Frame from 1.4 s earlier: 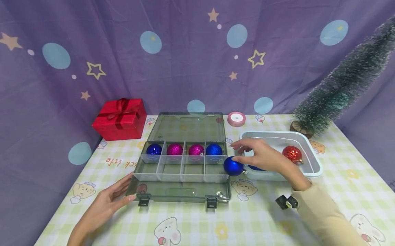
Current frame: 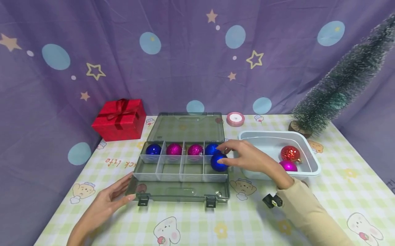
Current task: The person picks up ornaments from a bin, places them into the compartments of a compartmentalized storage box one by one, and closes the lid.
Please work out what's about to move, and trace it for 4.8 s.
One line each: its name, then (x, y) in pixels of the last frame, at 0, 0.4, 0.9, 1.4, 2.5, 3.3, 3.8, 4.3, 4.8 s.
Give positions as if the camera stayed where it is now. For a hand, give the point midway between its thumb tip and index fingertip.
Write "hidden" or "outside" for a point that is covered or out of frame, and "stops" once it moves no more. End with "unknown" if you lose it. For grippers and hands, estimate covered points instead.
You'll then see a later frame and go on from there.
blue glitter ball ornament: (256, 165) (256, 165) (256, 165) (256, 165) (255, 164) (257, 154) (252, 149) (239, 148) (226, 150)
right hand: (213, 156) (219, 154) (240, 151) (252, 157) (251, 164) (254, 151) (250, 146) (238, 145) (224, 147)

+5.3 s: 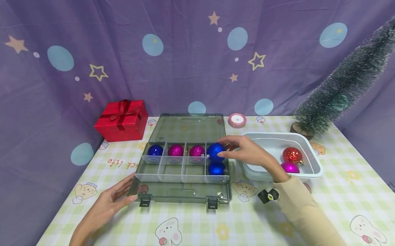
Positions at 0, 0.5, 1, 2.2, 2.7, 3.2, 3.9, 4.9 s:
blue glitter ball ornament: (216, 152) (208, 154) (200, 156) (192, 169) stops
red sparkly ball ornament: (293, 156) (293, 156) (293, 156) (293, 156) (293, 156) (293, 156) (289, 153) (274, 152)
right hand: (213, 150) (204, 152) (196, 154) (235, 149) (272, 148) (282, 152) (281, 152) (268, 152)

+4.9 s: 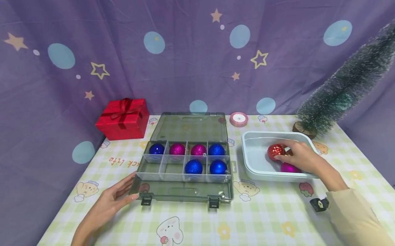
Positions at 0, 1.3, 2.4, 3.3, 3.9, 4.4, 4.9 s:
red sparkly ball ornament: (276, 152) (249, 144) (216, 146) (192, 153) (181, 152) (175, 155) (175, 167)
right hand: (270, 152) (246, 143) (212, 146) (187, 152) (176, 152) (169, 154) (173, 154)

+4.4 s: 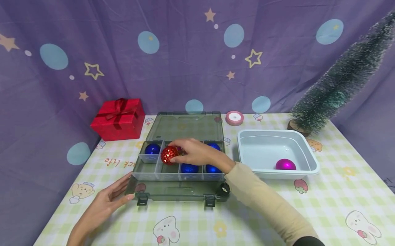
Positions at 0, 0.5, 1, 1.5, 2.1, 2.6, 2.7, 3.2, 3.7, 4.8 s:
red sparkly ball ornament: (170, 155) (171, 167) stops
magenta ball ornament: (285, 165) (285, 165) (285, 165) (285, 165) (285, 165) (285, 165) (285, 165) (279, 164) (273, 162) (252, 142)
right hand: (165, 154) (169, 154) (200, 146) (238, 143) (268, 148) (277, 155) (277, 157) (275, 163) (269, 161) (249, 139)

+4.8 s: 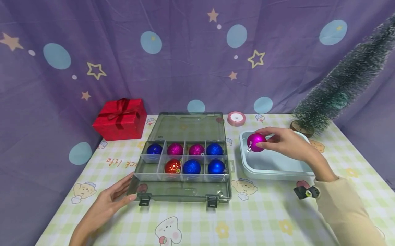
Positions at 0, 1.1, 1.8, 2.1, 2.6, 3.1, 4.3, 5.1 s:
magenta ball ornament: (256, 142) (221, 142) (200, 146) (193, 146) (178, 149) (168, 151) (152, 157) (148, 167)
right hand: (252, 140) (217, 139) (195, 143) (186, 144) (173, 147) (161, 149) (145, 154) (161, 148)

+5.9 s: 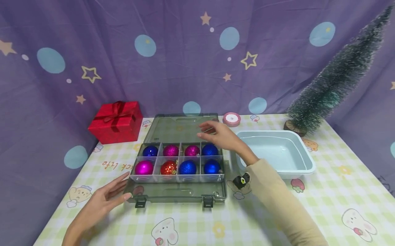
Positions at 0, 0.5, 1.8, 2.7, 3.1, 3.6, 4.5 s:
translucent gray storage box lid: (183, 128) (183, 128) (183, 128) (183, 128) (183, 125) (182, 117) (178, 119)
left hand: (125, 180) (116, 142) (132, 123) (135, 123) (133, 121) (126, 118) (119, 122)
right hand: (194, 132) (210, 118) (209, 116) (208, 117) (210, 114) (212, 107) (217, 117)

